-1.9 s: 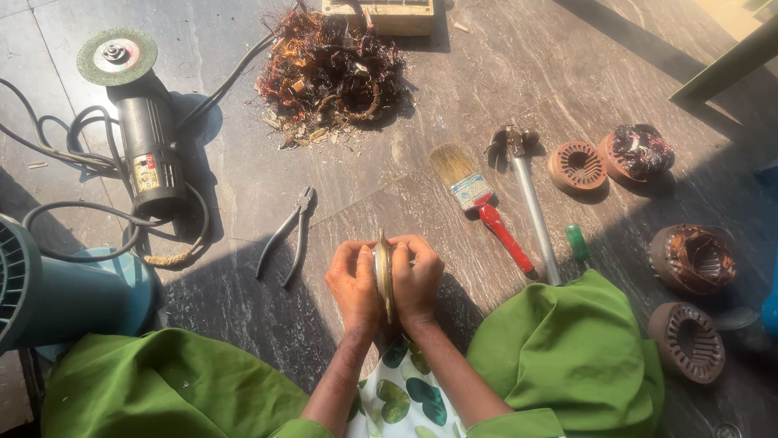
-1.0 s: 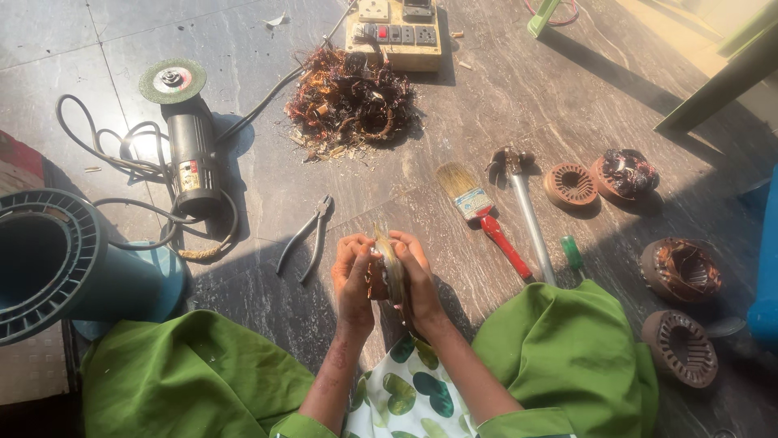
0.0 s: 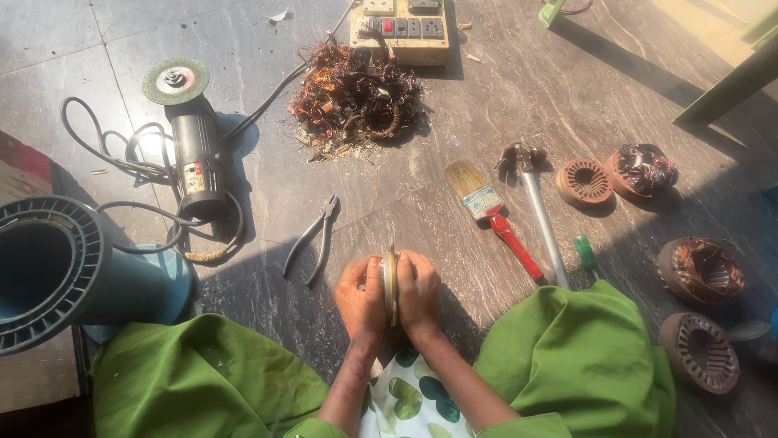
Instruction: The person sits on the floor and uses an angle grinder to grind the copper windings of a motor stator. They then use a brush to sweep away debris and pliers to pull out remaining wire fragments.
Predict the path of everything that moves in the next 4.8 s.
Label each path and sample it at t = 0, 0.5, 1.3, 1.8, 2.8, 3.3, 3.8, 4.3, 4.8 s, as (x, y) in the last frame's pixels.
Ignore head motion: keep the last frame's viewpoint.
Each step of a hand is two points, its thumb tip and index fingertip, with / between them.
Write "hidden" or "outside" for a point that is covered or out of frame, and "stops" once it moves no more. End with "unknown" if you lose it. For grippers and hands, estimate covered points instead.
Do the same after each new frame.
copper-wound stator with brass-coloured flange: (389, 285) (391, 282) (397, 288) (409, 286) (436, 272) (435, 277) (434, 280) (425, 276) (420, 273)
black angle grinder with green disc: (194, 145) (194, 145) (194, 145) (194, 145) (194, 145) (204, 155) (204, 154) (236, 152) (429, 285)
left hand: (374, 263)/(378, 259) (371, 259)/(380, 252) (378, 264)/(384, 269) (387, 260)/(391, 259) (346, 263)/(320, 241) (256, 212)/(174, 195) (234, 191)/(193, 194) (231, 180)/(230, 193) (409, 388)/(387, 326)
right hand: (404, 256)/(396, 260) (408, 252)/(400, 248) (410, 264)/(404, 265) (425, 259)/(411, 254) (459, 263)/(460, 250) (450, 259)/(452, 245) (442, 262)/(442, 251) (430, 259)/(440, 240) (429, 288)/(405, 267)

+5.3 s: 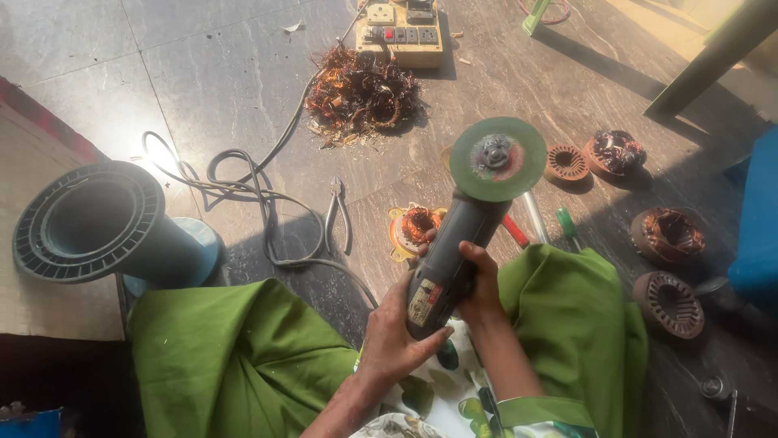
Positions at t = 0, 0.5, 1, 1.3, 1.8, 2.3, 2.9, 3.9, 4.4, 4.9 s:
copper-wound stator with brass-coloured flange: (417, 231) (417, 231) (417, 231) (417, 231) (417, 231) (422, 231) (421, 238) (406, 214) (391, 211) (392, 207)
black angle grinder with green disc: (462, 237) (493, 238) (488, 237) (488, 237) (495, 239) (497, 230) (495, 230) (472, 236) (472, 231) (453, 231)
left hand: (448, 334)/(411, 270) (437, 313)/(440, 271) (431, 313)/(439, 273) (432, 314)/(438, 274) (420, 302)/(431, 266) (417, 229)/(412, 232) (399, 226)/(396, 227) (408, 222)/(365, 175) (378, 198)/(368, 187) (379, 195)/(372, 184)
right hand: (463, 246)/(441, 216) (508, 235)/(480, 208) (498, 233)/(475, 212) (499, 232)/(476, 212) (508, 232)/(483, 211) (506, 227)/(481, 204) (505, 229)/(480, 206) (468, 238)/(447, 233) (461, 239)/(448, 231) (434, 243)/(434, 230)

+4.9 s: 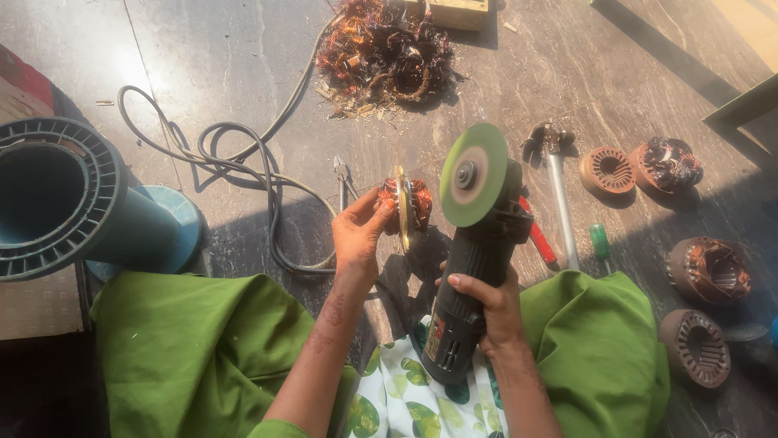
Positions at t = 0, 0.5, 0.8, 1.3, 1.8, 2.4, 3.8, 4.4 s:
copper-wound stator with brass-coloured flange: (405, 207) (398, 192) (397, 189) (398, 188) (397, 187) stops
black angle grinder with green disc: (479, 260) (460, 248) (455, 245) (453, 243) stops
left hand: (394, 202)/(385, 183) (389, 195)/(377, 172) (389, 194)/(378, 173) (390, 194)/(379, 173) (390, 192)/(379, 171) (388, 188)/(376, 168) stops
right hand: (457, 279)/(457, 256) (436, 268)/(442, 244) (433, 268)/(439, 243) (432, 267)/(439, 240) stops

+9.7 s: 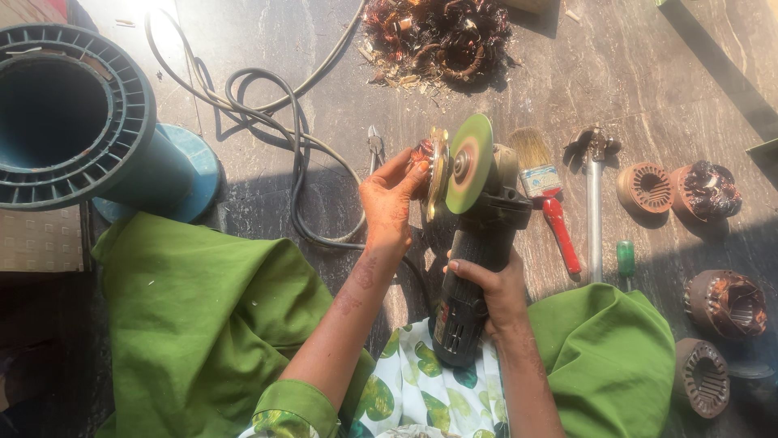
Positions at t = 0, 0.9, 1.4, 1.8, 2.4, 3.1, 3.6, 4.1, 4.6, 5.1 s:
left hand: (426, 165)/(412, 146) (422, 161)/(409, 144) (422, 158)/(407, 144) (421, 158)/(406, 144) (419, 155)/(405, 144) (415, 151)/(402, 143) stops

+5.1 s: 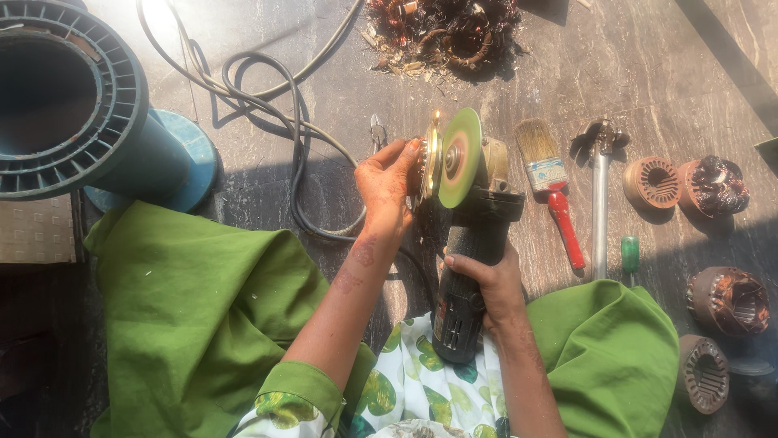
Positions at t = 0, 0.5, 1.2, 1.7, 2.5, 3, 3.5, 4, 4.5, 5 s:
left hand: (416, 143)/(412, 139) (416, 142)/(411, 139) (416, 140)/(413, 136) (415, 137)/(413, 134) (414, 133)/(408, 132) (415, 132)/(408, 130) (414, 131)/(404, 130) (415, 128)/(405, 128) (415, 127)/(408, 125) (416, 124)/(409, 123)

